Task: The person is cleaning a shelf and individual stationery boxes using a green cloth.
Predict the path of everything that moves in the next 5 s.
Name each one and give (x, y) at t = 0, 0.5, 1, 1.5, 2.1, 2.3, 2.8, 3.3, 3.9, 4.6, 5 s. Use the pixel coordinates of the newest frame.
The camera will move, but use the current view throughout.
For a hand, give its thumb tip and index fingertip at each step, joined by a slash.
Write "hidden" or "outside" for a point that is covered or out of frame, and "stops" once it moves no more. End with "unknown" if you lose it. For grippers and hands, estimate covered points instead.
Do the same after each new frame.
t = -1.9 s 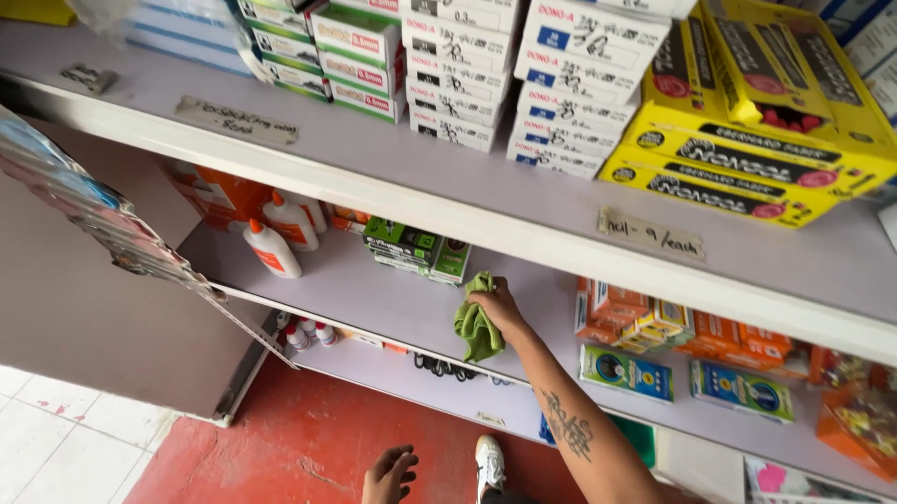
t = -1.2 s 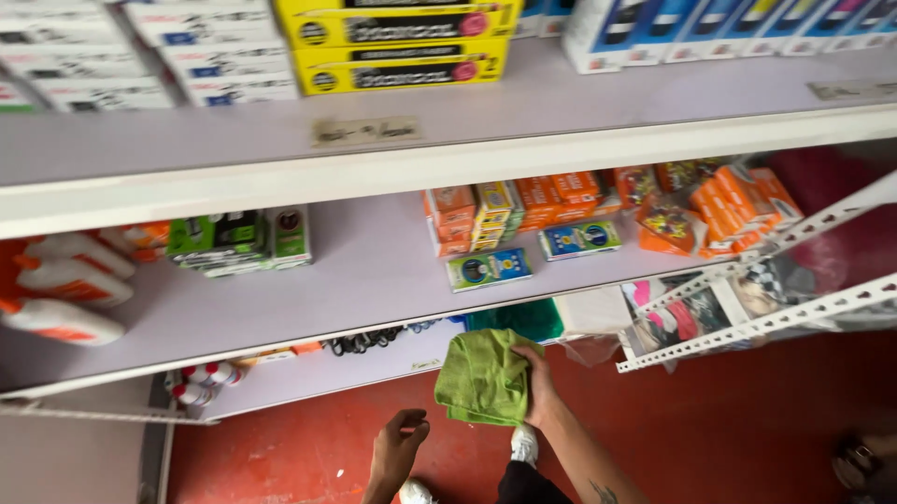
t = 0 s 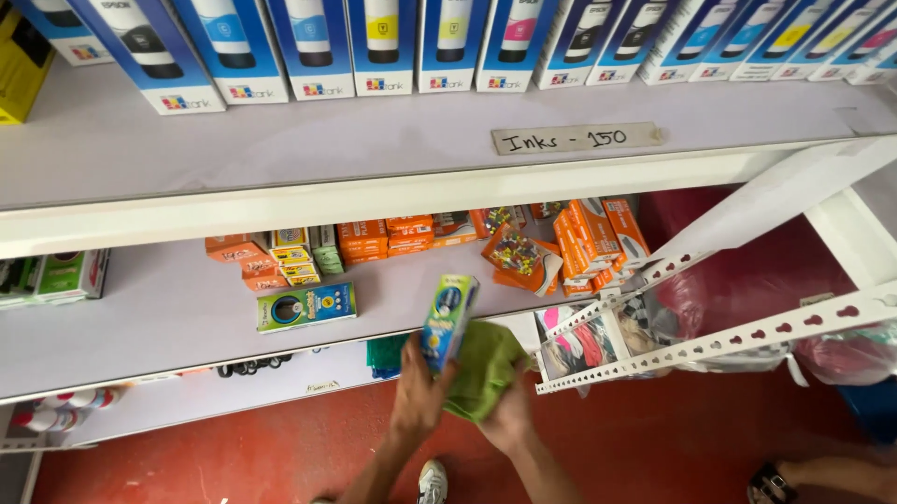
green cloth: (485, 368) (402, 325) (350, 347) (294, 395) (273, 424) (214, 409) (134, 457) (91, 484) (150, 383) (68, 381) (142, 386)
blue and green pen box: (447, 321) (387, 384) (325, 347) (274, 443) (158, 415) (164, 432) outside outside (73, 443) (84, 354) (76, 325)
left hand: (452, 363)/(421, 332) (398, 424)/(358, 371) (355, 411)/(289, 369) (162, 402)/(231, 398) (136, 473)/(119, 463) (151, 492)/(141, 446) outside/(153, 493) outside outside/(46, 464) (47, 413)/(65, 399) (49, 367)/(54, 351)
right hand: (520, 353)/(463, 346) (397, 323)/(397, 324) (337, 346)/(341, 341) (277, 414)/(285, 402) (293, 422)/(278, 415) (184, 410)/(216, 388) (103, 487)/(176, 390) outside (146, 383)/(129, 395) (64, 409)/(74, 390) (134, 343)/(164, 367)

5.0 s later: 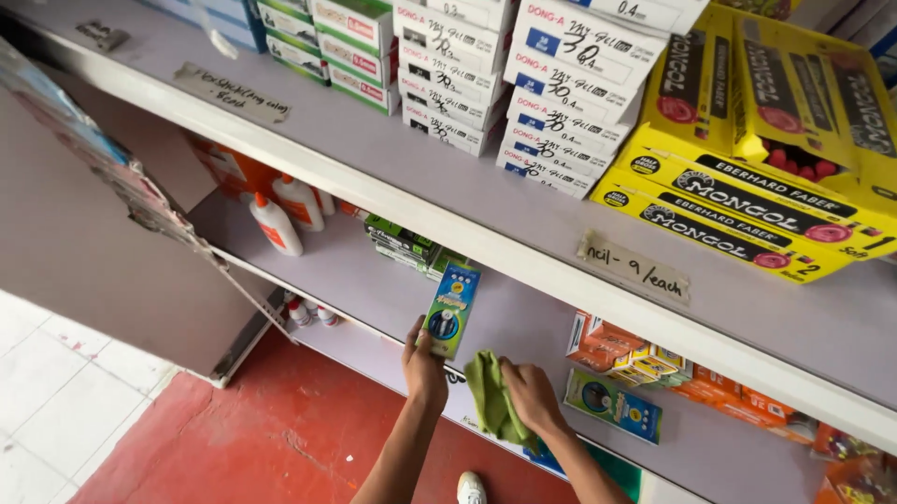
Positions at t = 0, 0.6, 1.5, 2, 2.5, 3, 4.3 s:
green cloth: (492, 399) (482, 302) (488, 365) (496, 474) outside outside (714, 476)
blue and green pen box: (450, 309) hidden hidden (455, 255) stops
blue and green pen box: (612, 406) (612, 406) (612, 406) (612, 406) (612, 406) (661, 469) outside
left hand: (425, 333)/(424, 318) (446, 271)/(440, 274) (442, 328)/(440, 323) (471, 433)/(468, 429) (563, 420)/(568, 362) (622, 484)/(617, 441) outside/(666, 503)
right hand: (501, 360)/(515, 395) (478, 262)/(478, 269) (500, 316)/(468, 339) (493, 459)/(495, 436) outside (749, 487)/(736, 463) outside/(683, 469)

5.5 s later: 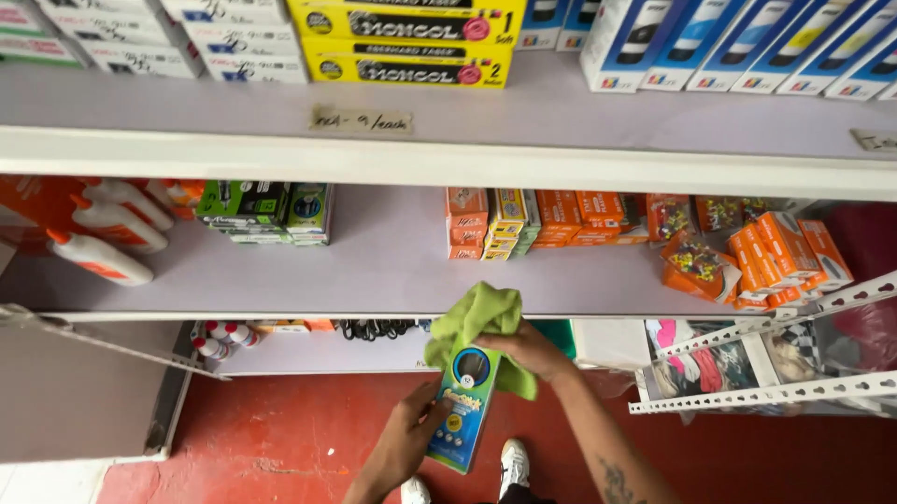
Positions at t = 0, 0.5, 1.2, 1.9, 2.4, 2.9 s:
green cloth: (479, 325) (466, 348) (422, 377) (408, 331) (385, 268) (354, 227)
blue and green pen box: (464, 403) (404, 377) (332, 394) (336, 314) (342, 243) hidden
left hand: (452, 398)/(464, 388) (384, 382)/(391, 354) (322, 409)/(320, 405) (294, 345)/(287, 342) (348, 268)/(327, 253) (310, 245)/(303, 245)
right hand: (474, 342)/(467, 323) (472, 329)/(453, 332) (383, 397)/(404, 368) (405, 315)/(398, 323) (362, 257)/(373, 254) (354, 217)/(359, 220)

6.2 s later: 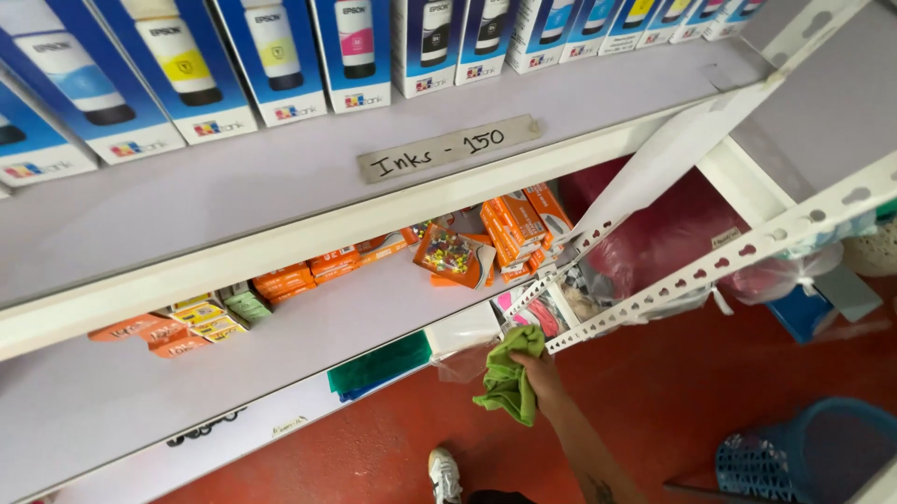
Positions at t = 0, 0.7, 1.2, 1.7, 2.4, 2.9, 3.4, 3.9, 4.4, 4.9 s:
green cloth: (512, 374) (562, 295) (551, 245) (582, 273) (464, 383) (398, 335) (357, 429) (308, 380) (193, 491) outside
orange staple wire box: (549, 213) (549, 213) (548, 210) (571, 224) (419, 342) (349, 376) (349, 372) (334, 480) outside outside
orange staple wire box: hidden hidden hidden (572, 243) (414, 356) (377, 293) (378, 301) stops
left hand: (457, 419)/(494, 379) (492, 249)/(500, 246) (511, 294)/(520, 291) (511, 308)/(519, 303) (392, 339)/(419, 336) (308, 362)/(351, 340) (344, 382)/(367, 377) (295, 455)/(340, 456) outside outside
right hand: (503, 354)/(520, 340) (549, 277)/(581, 266) (539, 254)/(555, 228) (568, 267)/(589, 255) (449, 378)/(457, 350) (398, 342)/(394, 316) (336, 420)/(322, 382) (308, 319)/(300, 329) (174, 498)/(219, 498) (215, 474)/(177, 480)

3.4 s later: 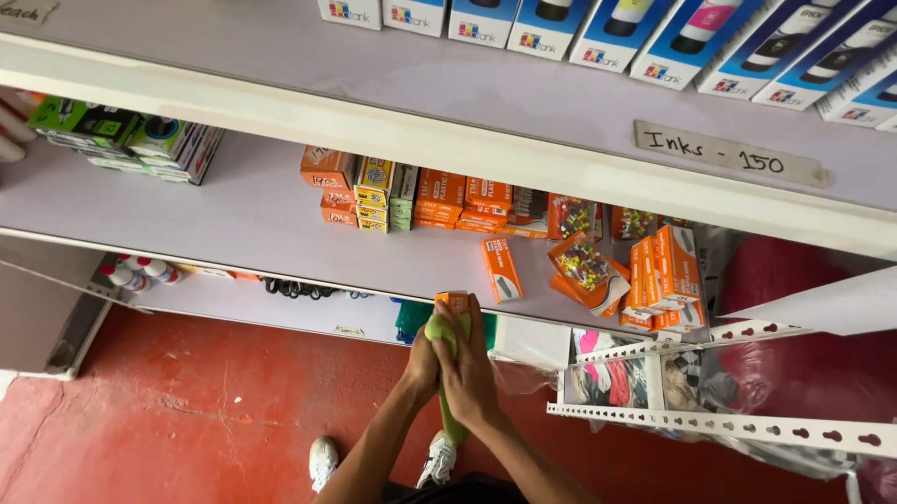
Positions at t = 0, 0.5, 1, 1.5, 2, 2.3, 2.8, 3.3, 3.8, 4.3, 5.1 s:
green cloth: (447, 357) (424, 296) (313, 320) (296, 370) (233, 398) (283, 387) (304, 350) (219, 331) (296, 338) (238, 339) (203, 322)
orange staple wire box: (453, 311) (400, 385) (301, 390) (227, 362) (237, 356) (278, 341) (192, 371) (192, 335) (179, 321) (183, 363) (160, 373)
left hand: (443, 317)/(462, 325) (382, 346)/(412, 371) (310, 339)/(314, 372) (218, 327)/(258, 326) (217, 365)/(257, 363) (174, 387)/(215, 388) (184, 360)/(191, 350) (201, 370)/(194, 346) (173, 361)/(198, 339) (212, 378)/(221, 348) (202, 394)/(176, 373)
right hand: (438, 338)/(439, 303) (457, 246)/(438, 253) (300, 316)/(325, 338) (329, 319)/(301, 306) (272, 327)/(272, 325) (305, 318)/(312, 312) (319, 315)/(354, 309) (251, 325)/(255, 327) (316, 315)/(290, 305) (254, 323)/(255, 310) (189, 323)/(211, 303)

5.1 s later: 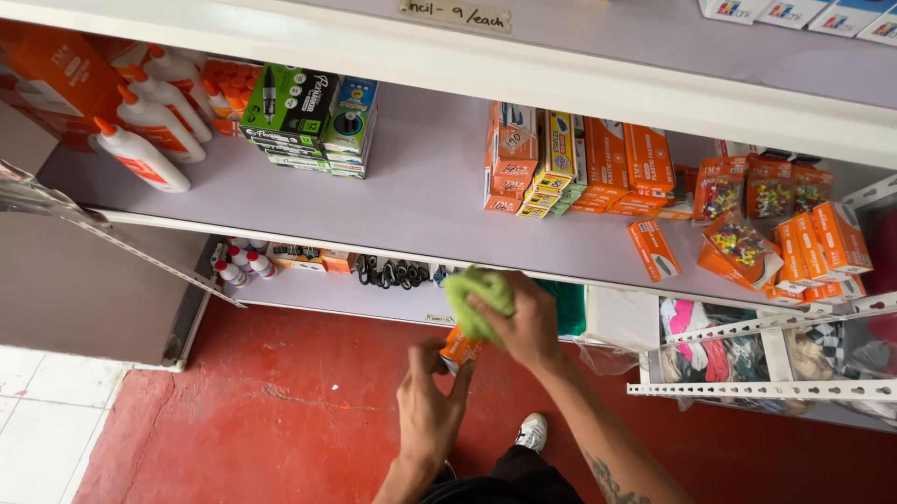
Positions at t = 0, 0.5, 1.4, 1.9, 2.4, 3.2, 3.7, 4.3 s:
green cloth: (478, 300) (493, 297) (457, 328) (472, 318) (450, 239) (394, 190) (427, 277) (583, 337)
orange staple wire box: (461, 344) (456, 324) (421, 314) (391, 253) (414, 183) (387, 148) stops
left hand: (470, 365)/(445, 347) (453, 355)/(438, 332) (435, 349)/(417, 343) (399, 277)/(384, 280) (405, 221)/(395, 211) (333, 346)/(333, 343) (325, 320)/(345, 339) (467, 336)/(464, 331)
right hand: (469, 300)/(478, 283) (503, 276)/(490, 281) (446, 329)/(440, 330) (448, 270)/(427, 289) (419, 201)/(420, 204) (385, 147)/(394, 140) (445, 226)/(423, 244) (630, 314)/(605, 311)

